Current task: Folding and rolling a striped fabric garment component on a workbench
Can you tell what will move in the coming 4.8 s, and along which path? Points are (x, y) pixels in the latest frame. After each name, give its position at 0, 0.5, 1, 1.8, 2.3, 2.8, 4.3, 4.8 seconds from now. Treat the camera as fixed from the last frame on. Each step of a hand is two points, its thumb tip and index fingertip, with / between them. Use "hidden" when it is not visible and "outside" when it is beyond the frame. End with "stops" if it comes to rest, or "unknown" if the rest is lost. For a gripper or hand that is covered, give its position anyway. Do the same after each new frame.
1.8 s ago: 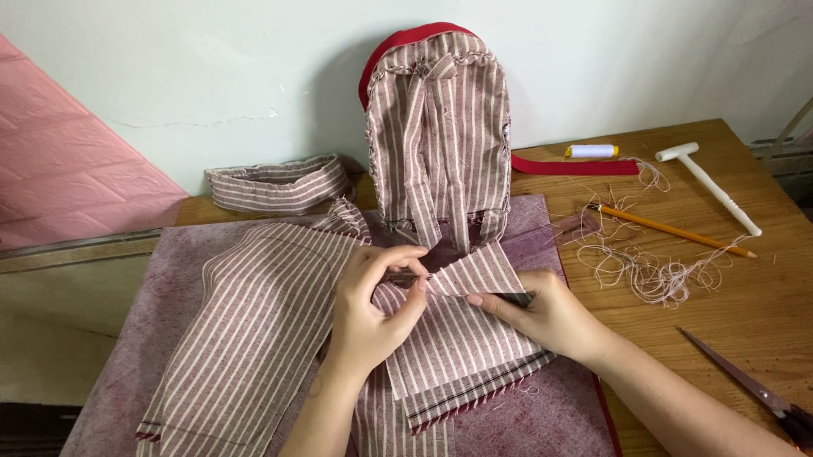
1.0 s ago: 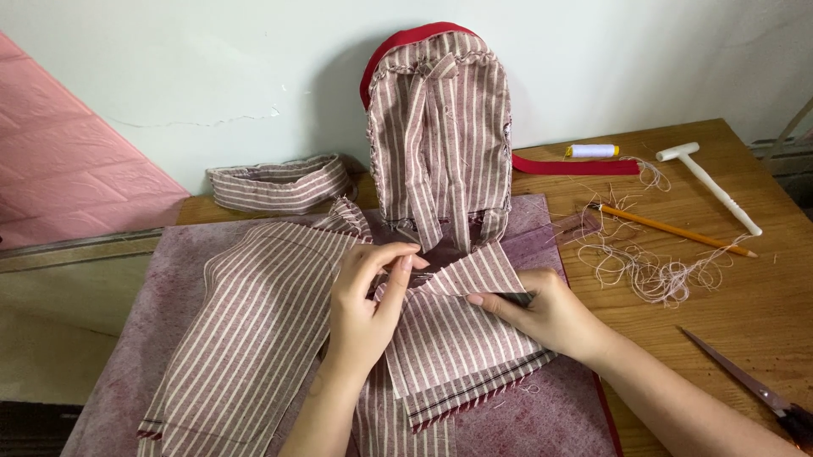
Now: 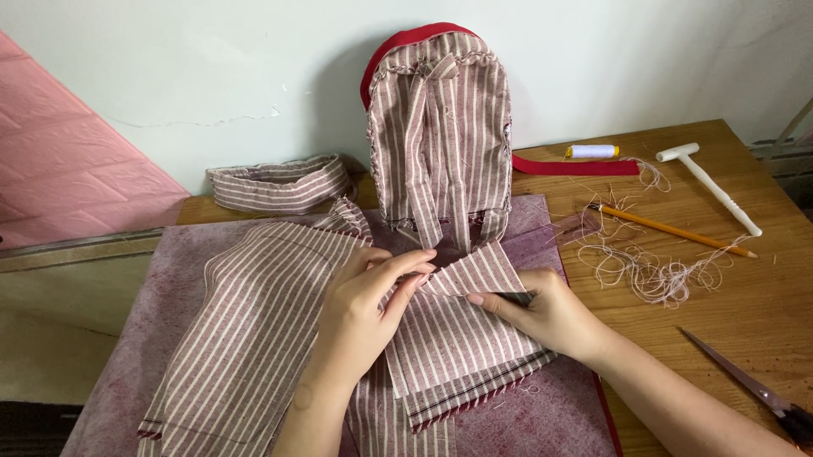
striped fabric panel with curved marking: (457, 328) (457, 328) (456, 328) (457, 336) (460, 326) (460, 309) (459, 322) (458, 326)
cream thread strand: hidden hidden hidden (427, 257) (396, 256) (381, 247) (665, 334) (665, 334)
left hand: (421, 284)/(425, 252) (420, 281)/(425, 248) (418, 277)/(424, 248) (383, 255)/(389, 238) (378, 256)/(376, 245) (369, 251)/(361, 236) (421, 257)/(429, 244) (421, 266)/(426, 260)
right hand: (476, 310)/(476, 310) (475, 310)/(478, 314) (474, 311)/(484, 316) (474, 301)/(479, 311) (481, 293)/(494, 309) (484, 280)/(502, 296) (476, 293)/(494, 312) (469, 295)/(506, 321)

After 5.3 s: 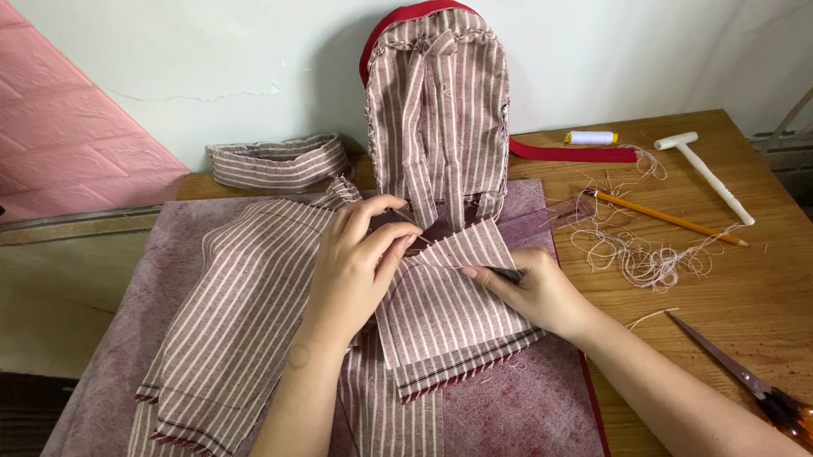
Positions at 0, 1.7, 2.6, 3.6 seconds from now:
left hand: (410, 238)/(417, 235) (667, 330)/(758, 250) (387, 229)/(410, 229) (425, 238)/(420, 237)
right hand: (457, 273)/(499, 299) (483, 259)/(481, 242) (475, 258)/(496, 286) (466, 270)/(502, 303)

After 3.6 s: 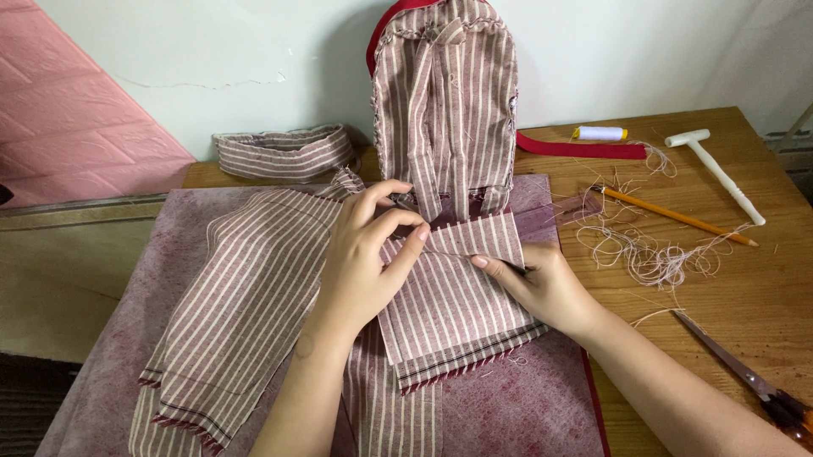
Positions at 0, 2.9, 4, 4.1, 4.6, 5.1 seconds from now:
striped fabric panel with curved marking: (452, 297) (452, 298) (452, 296) (454, 295) (472, 302) (473, 295)
left hand: (428, 228)/(423, 226) (425, 228)/(421, 228) (424, 226)/(421, 227) (425, 228)/(425, 229) (445, 243)/(447, 234) (436, 236)/(439, 233)
right hand: (468, 262)/(504, 295) (465, 263)/(508, 296) (471, 263)/(502, 295) (474, 263)/(500, 294) (495, 275)/(497, 265) (496, 274)/(496, 266)

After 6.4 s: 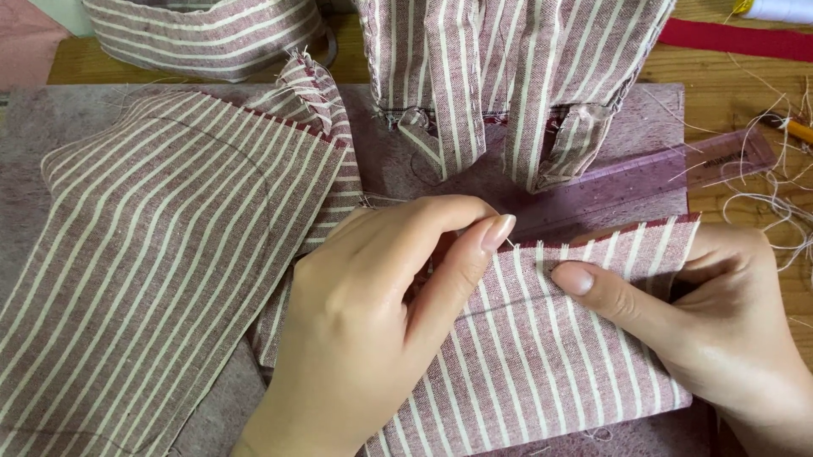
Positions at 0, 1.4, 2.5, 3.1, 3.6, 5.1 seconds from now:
striped fabric panel with curved marking: (540, 349) (542, 346) (529, 348) (517, 335) (476, 313) (503, 329)
cream thread strand: (511, 242) hidden (518, 232) hidden hidden outside
left hand: (493, 238)/(489, 222) (493, 240)/(487, 229) (479, 222)/(473, 211) (302, 215)/(338, 228) outside (446, 276)/(440, 233)
right hand: (563, 279)/(561, 257) (567, 273)/(570, 263) (560, 279)/(561, 249) (554, 254)/(567, 269) (539, 219)/(548, 242) (568, 222)/(555, 217)

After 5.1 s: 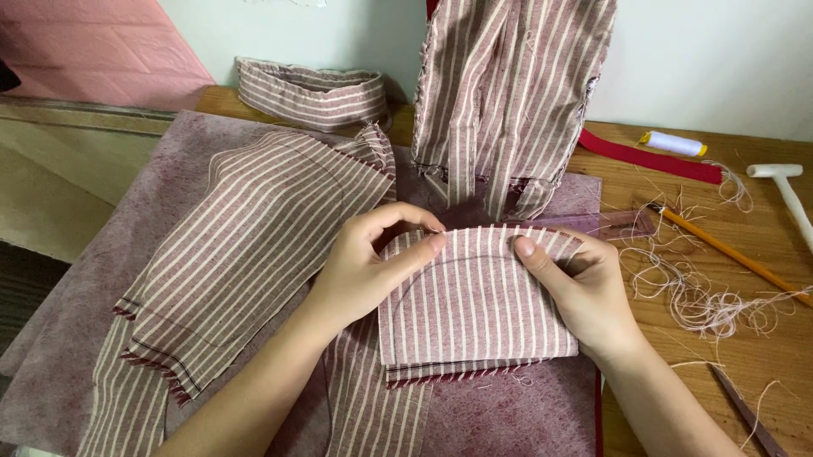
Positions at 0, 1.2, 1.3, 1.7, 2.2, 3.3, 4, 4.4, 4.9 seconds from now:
left hand: (447, 250)/(446, 233) (441, 247)/(443, 233) (440, 246)/(442, 233) (438, 244)/(442, 230) (436, 242)/(441, 230) (431, 239)/(438, 228) (427, 237)/(436, 228) (433, 238)/(440, 229) (409, 217)/(421, 219)

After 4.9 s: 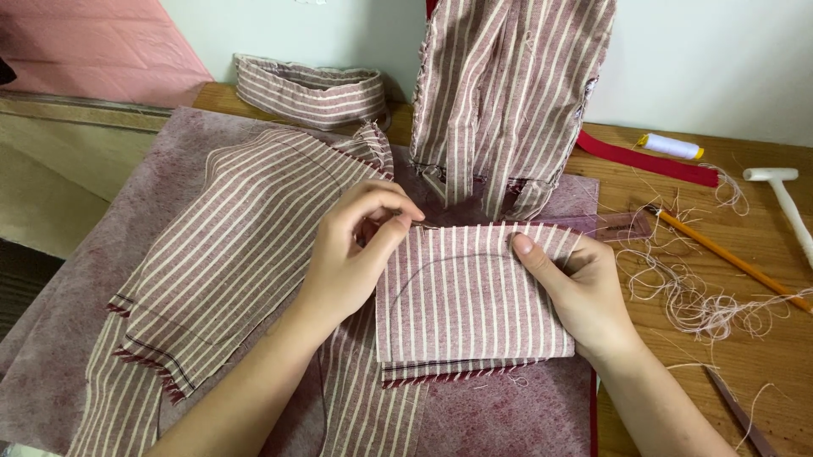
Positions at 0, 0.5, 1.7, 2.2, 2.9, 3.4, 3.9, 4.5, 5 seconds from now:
striped fabric panel with curved marking: (473, 298) (479, 286) (464, 242) (505, 225) (562, 200) hidden hidden hidden hidden
left hand: (408, 215)/(420, 217) (426, 221)/(421, 224) (415, 239)/(388, 168) unknown
right hand: (513, 240)/(505, 245) (531, 227)/(523, 232) (530, 235)/(543, 202) unknown

